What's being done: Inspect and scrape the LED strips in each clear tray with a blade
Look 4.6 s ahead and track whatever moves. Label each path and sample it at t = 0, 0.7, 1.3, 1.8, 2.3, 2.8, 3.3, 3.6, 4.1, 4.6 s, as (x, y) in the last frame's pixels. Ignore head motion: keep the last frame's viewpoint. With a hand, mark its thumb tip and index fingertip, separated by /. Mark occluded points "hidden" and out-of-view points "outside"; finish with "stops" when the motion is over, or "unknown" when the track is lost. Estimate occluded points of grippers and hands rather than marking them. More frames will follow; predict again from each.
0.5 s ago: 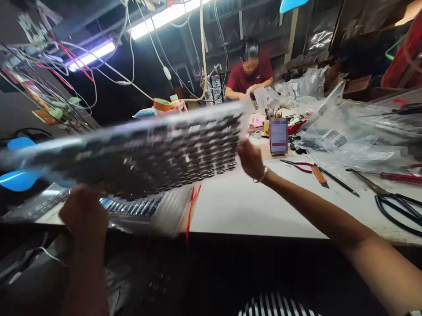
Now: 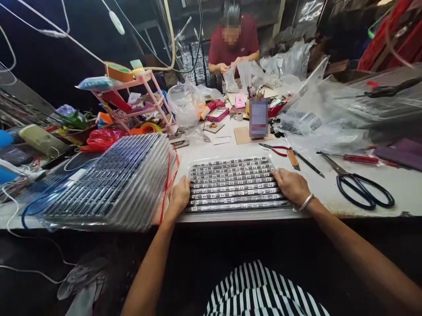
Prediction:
clear ribbed plastic tray lid: (235, 182) (236, 181) (234, 181) (241, 183) (237, 171) (132, 156) stops
left hand: (189, 181)/(189, 180) (191, 184)/(190, 175) (187, 187)/(189, 180) (189, 188)/(191, 180) (174, 183)/(183, 180) (132, 179)/(144, 178) (195, 179)/(196, 181) (197, 171)/(196, 171) (205, 165)/(206, 166) (215, 159)/(216, 161)
right hand: (273, 172)/(277, 177) (252, 200)/(245, 180) (260, 182)/(260, 168) (277, 167)/(277, 161) (286, 157)/(285, 142) (291, 168)/(294, 157) (296, 180)/(296, 171) (295, 181)/(293, 173) (294, 179)/(291, 173) (294, 179)/(290, 175)

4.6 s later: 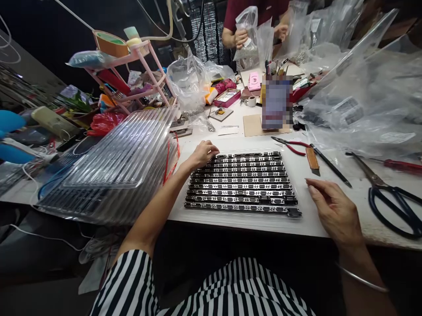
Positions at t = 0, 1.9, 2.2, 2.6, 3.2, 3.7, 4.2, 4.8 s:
left hand: (217, 153)/(218, 154) (170, 307)/(175, 292) (194, 154)/(196, 157) (197, 157)/(198, 158) (195, 154)/(197, 156) (189, 155)/(189, 150) (193, 158)/(192, 151) (267, 210)/(270, 207)
right hand: (310, 188)/(305, 180) (252, 159)/(241, 163) (264, 151)/(255, 153) (255, 150)/(255, 153) (237, 159)/(238, 161) (280, 144)/(276, 146) (276, 151)/(276, 154) (292, 212)/(289, 211)

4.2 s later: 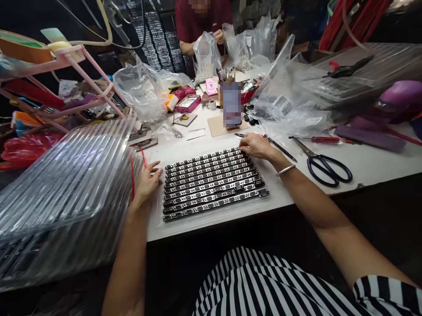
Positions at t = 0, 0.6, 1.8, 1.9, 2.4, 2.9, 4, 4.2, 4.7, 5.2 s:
left hand: (163, 169)/(161, 162) (242, 198)/(244, 195) (209, 196)/(214, 193) (216, 199)/(222, 196) (232, 199)/(232, 202) (216, 197)/(219, 199) (211, 201)/(217, 198) (210, 201)/(217, 200) (212, 197)/(216, 202) (209, 191)/(214, 192)
right hand: (240, 146)/(241, 149) (261, 194)/(260, 195) (262, 188)/(261, 191) (261, 188)/(261, 191) (263, 191)/(261, 191) (262, 190)/(260, 187) (269, 173)/(264, 176) stops

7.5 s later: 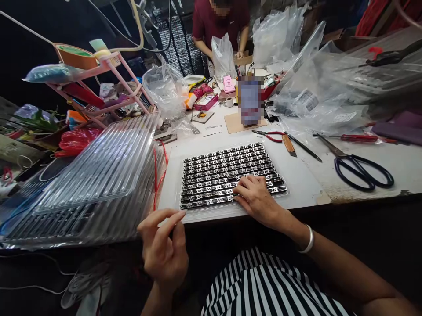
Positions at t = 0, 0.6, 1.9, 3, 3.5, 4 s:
left hand: (180, 228)/(180, 220) (178, 207)/(183, 201) (175, 204)/(176, 193) (202, 197)/(215, 195) unknown
right hand: (235, 194)/(236, 197) (256, 174)/(245, 176) (283, 176)/(277, 166) (280, 174)/(275, 167) (272, 188)/(263, 178) (168, 252)/outside

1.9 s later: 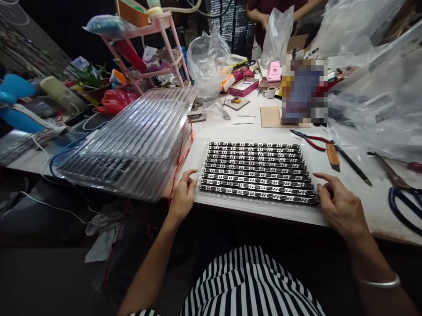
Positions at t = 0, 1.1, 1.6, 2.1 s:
left hand: (195, 181)/(197, 171) (223, 183)/(236, 184) unknown
right hand: (318, 187)/(313, 174) (317, 184)/(309, 175) (307, 196)/(300, 183) (182, 222)/(145, 272)

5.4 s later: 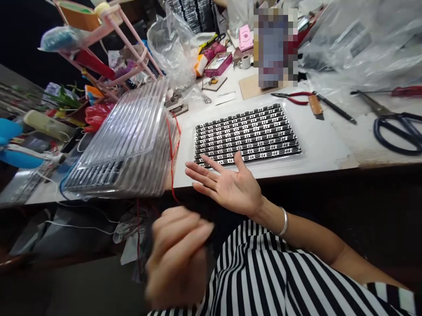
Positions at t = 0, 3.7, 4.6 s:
left hand: (216, 229)/(226, 217) (182, 154)/(188, 152) (190, 156)/(184, 149)
right hand: (236, 150)/(201, 154) (303, 129)/(300, 125) (300, 130)/(294, 121)

